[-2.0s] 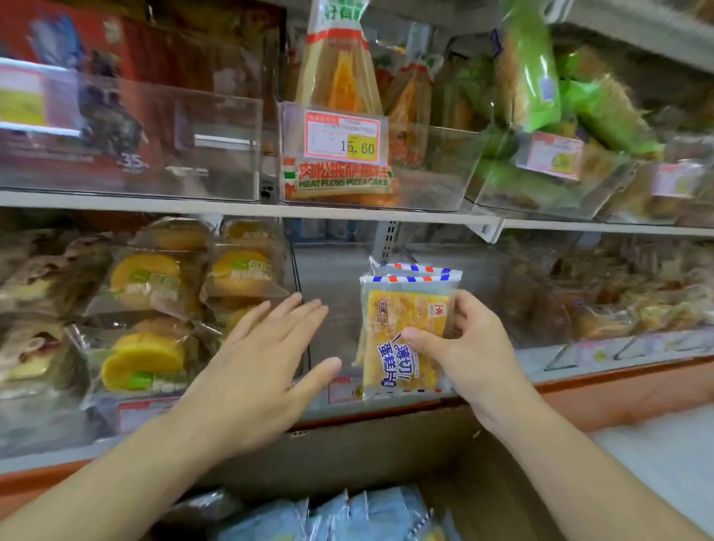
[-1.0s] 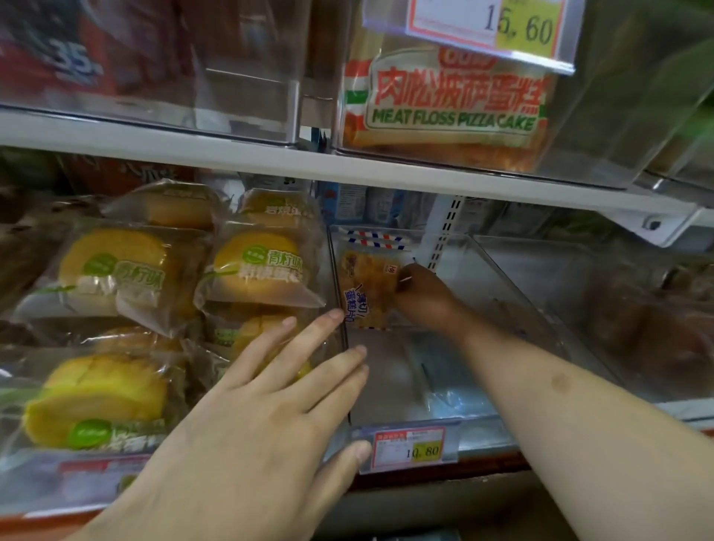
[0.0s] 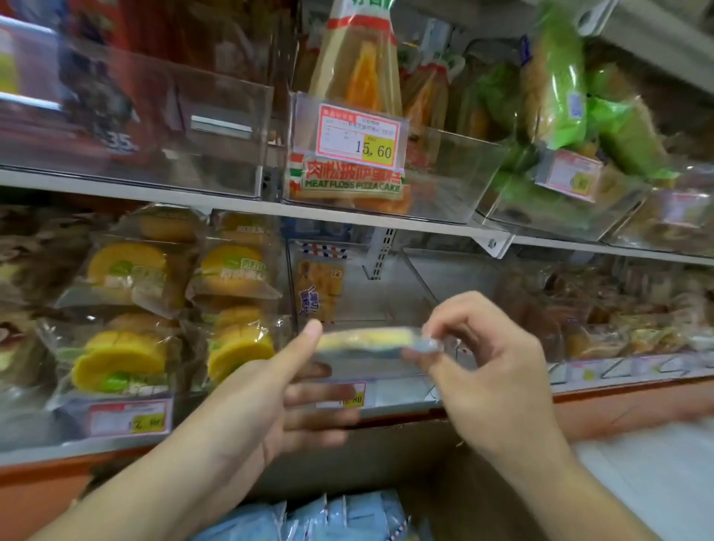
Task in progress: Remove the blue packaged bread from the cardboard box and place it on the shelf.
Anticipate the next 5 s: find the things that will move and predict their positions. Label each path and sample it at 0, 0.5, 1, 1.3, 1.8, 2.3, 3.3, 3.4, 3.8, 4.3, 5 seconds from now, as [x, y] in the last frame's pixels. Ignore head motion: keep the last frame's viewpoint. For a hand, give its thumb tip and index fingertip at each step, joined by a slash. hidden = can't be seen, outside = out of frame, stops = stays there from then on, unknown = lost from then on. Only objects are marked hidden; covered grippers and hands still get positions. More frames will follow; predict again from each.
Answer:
blue cake slice packet: [374, 340] [374, 436] [388, 426] [370, 300] [321, 293] stops
blue cake slice packet: hidden hidden hidden hidden hidden hidden outside outside [274, 513] [311, 514] [325, 425]
blue cake slice packet: hidden hidden hidden hidden hidden hidden outside outside outside [439, 461] [366, 495]
left hand: [331, 328]/[343, 368] [331, 410]/[343, 378] [348, 398]/[358, 367] [317, 394]/[323, 347] [289, 422]/[298, 384] [297, 423]/[306, 372] outside/[238, 517] outside/[239, 520] [247, 513]/[251, 527] [283, 512]/[311, 505] [335, 455]/[341, 435]
right hand: [408, 349]/[427, 344] [431, 448]/[450, 369] [406, 417]/[420, 376] [379, 308]/[395, 286] [326, 291]/[342, 286] [347, 314]/[369, 293] outside outside outside/[364, 513] [450, 519]/[470, 478] outside/[374, 498]

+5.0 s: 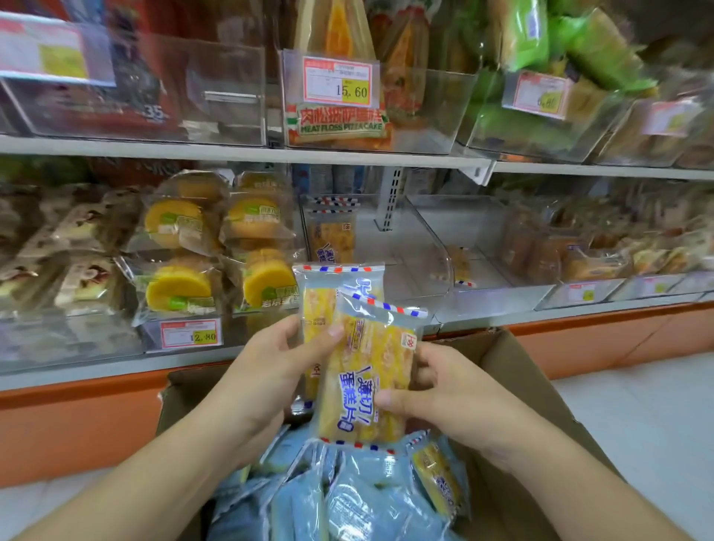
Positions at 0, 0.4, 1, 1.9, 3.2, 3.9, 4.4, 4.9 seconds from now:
blue cake slice packet: [330, 312] [318, 346] [372, 432] [396, 219] [399, 239] hidden hidden hidden
blue cake slice packet: [369, 370] [413, 379] [378, 437] [390, 233] [384, 247] [375, 241] stops
blue cake slice packet: hidden hidden hidden hidden hidden [295, 451] [285, 444] [297, 430]
left hand: [338, 329]/[344, 322] [309, 324]/[323, 333] [358, 458]/[372, 429] [390, 229]/[390, 193] [412, 256]/[417, 230] [307, 484]/[296, 436] [278, 461]/[285, 457] [285, 407]/[287, 417]
right hand: [371, 395]/[373, 366] [442, 378]/[434, 362] [391, 411]/[387, 341] [449, 269]/[457, 225] [443, 292]/[451, 247] [403, 476]/[396, 430] [380, 475]/[378, 436] [383, 488]/[393, 464]

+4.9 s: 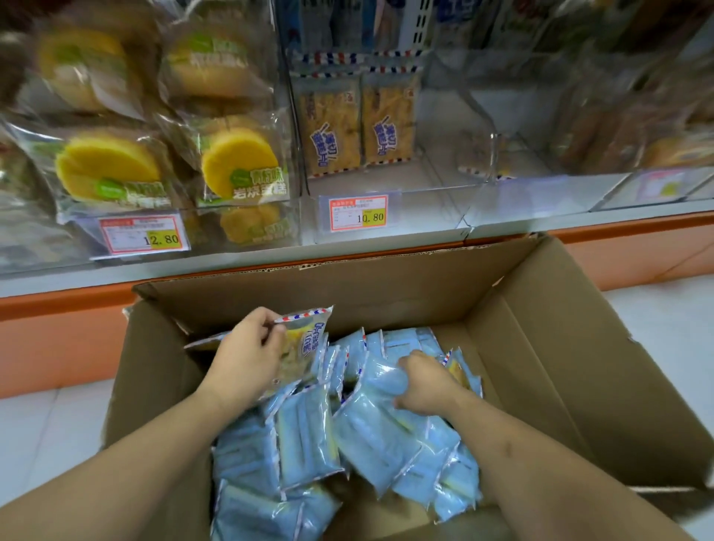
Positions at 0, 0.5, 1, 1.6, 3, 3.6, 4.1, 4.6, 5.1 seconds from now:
blue cake slice packet: [296, 348] [319, 289] [312, 230] [305, 200] [307, 242] [369, 294] [418, 157] [409, 113] [403, 125]
blue cake slice packet: [385, 377] [451, 292] [326, 272] [370, 282] [477, 236] [385, 308] [419, 180] [408, 131] [401, 140]
left hand: [281, 324]/[284, 334] [274, 222]/[296, 232] [257, 156]/[343, 212] [292, 186]/[323, 202] [271, 268]/[313, 220] [359, 312]/[357, 262] [453, 171]/[411, 94] [416, 118]/[405, 67] [410, 114]/[395, 60]
right hand: [394, 403]/[405, 380] [469, 311]/[458, 266] [343, 371]/[322, 236] [403, 306]/[415, 253] [520, 271]/[524, 227] [412, 330]/[429, 266] [446, 184]/[461, 162] [473, 165]/[497, 100] [477, 158]/[505, 91]

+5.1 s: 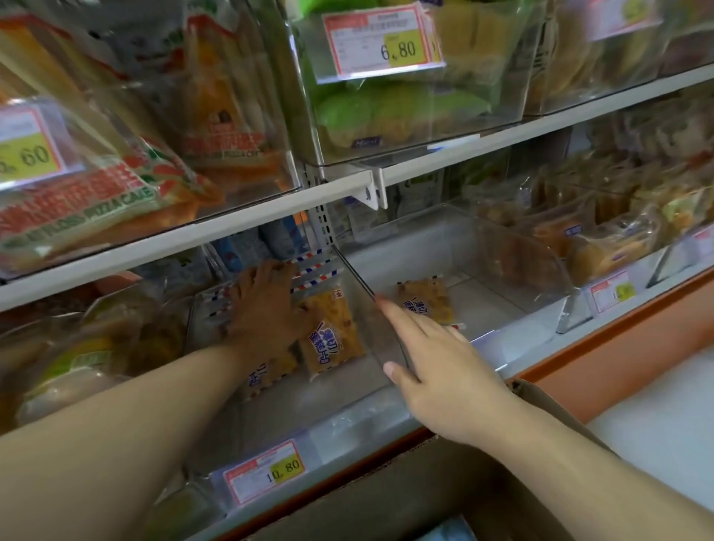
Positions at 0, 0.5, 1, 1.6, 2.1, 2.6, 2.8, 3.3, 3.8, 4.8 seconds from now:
blue cake slice packet: outside outside outside outside outside outside outside outside outside [212, 500]
blue cake slice packet: outside outside outside outside outside outside hidden outside outside [241, 494]
left hand: [320, 311]/[294, 268] [320, 312]/[294, 265] outside/[334, 502] outside outside outside unknown
right hand: [382, 356]/[380, 285] [383, 358]/[377, 287] [402, 458]/[388, 380] outside outside outside outside outside outside [256, 507]/[296, 447]

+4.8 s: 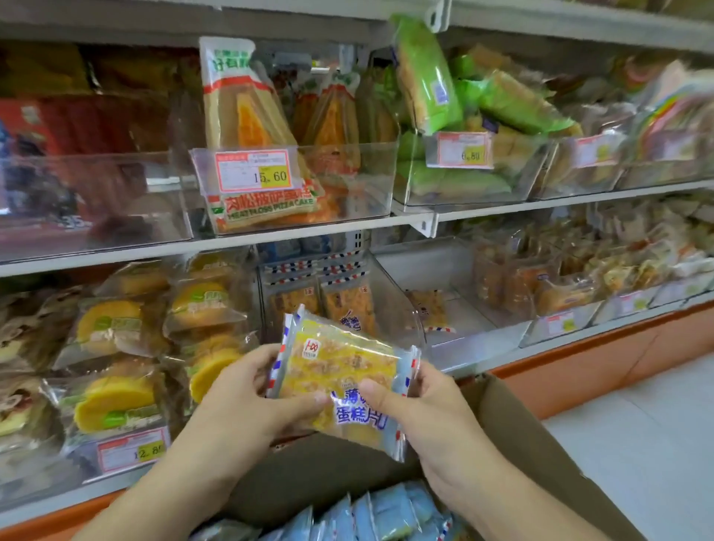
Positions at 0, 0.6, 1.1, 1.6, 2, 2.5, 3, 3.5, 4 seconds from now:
blue cake slice packet: [339, 377] [377, 315] [374, 333] hidden hidden hidden hidden hidden hidden
blue cake slice packet: [344, 383] [368, 327] [366, 346] [356, 347] stops
blue cake slice packet: hidden hidden hidden hidden outside outside [336, 522] outside [274, 480]
blue cake slice packet: outside outside outside outside outside outside [426, 511] outside [363, 437]
left hand: [338, 402]/[318, 359] [361, 314]/[367, 275] [357, 318]/[346, 271] [377, 451]/[375, 412] outside/[305, 533] outside/[304, 529] [322, 495]/[337, 466] outside/[338, 514] [274, 442]/[281, 422]
right hand: [358, 386]/[370, 367] [406, 330]/[415, 294] [408, 331]/[416, 295] [424, 403]/[424, 378] outside/[433, 499] outside [436, 489]/[436, 472] [365, 488]/[392, 449] [375, 470]/[367, 438]

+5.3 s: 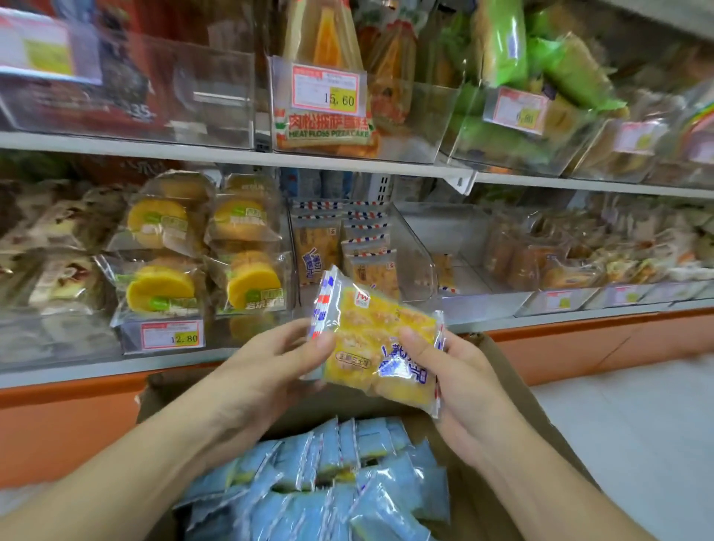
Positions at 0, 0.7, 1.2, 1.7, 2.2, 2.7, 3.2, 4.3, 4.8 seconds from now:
blue cake slice packet: [369, 338] [343, 345] [334, 241] [323, 257] [322, 262] hidden hidden hidden hidden
blue cake slice packet: [378, 345] [347, 352] [330, 246] [322, 263] stops
blue cake slice packet: [225, 428] [225, 428] hidden hidden hidden hidden [229, 436] [289, 429] [272, 373]
blue cake slice packet: hidden hidden hidden hidden hidden [282, 453] [290, 454] [348, 480] [313, 420]
left hand: [344, 347]/[350, 336] [348, 344]/[342, 293] [299, 329]/[298, 296] [291, 335]/[296, 304] [292, 334]/[296, 299] [273, 419]/[280, 389] [221, 453]/[225, 418] [302, 379]/[327, 400] [316, 411]/[306, 376]
right hand: [403, 338]/[392, 329] [358, 355]/[368, 306] [328, 246]/[352, 209] [321, 255]/[334, 223] [331, 250]/[332, 213] [317, 399]/[318, 378] [287, 488]/[288, 433] [285, 405]/[320, 367] [338, 359]/[344, 344]

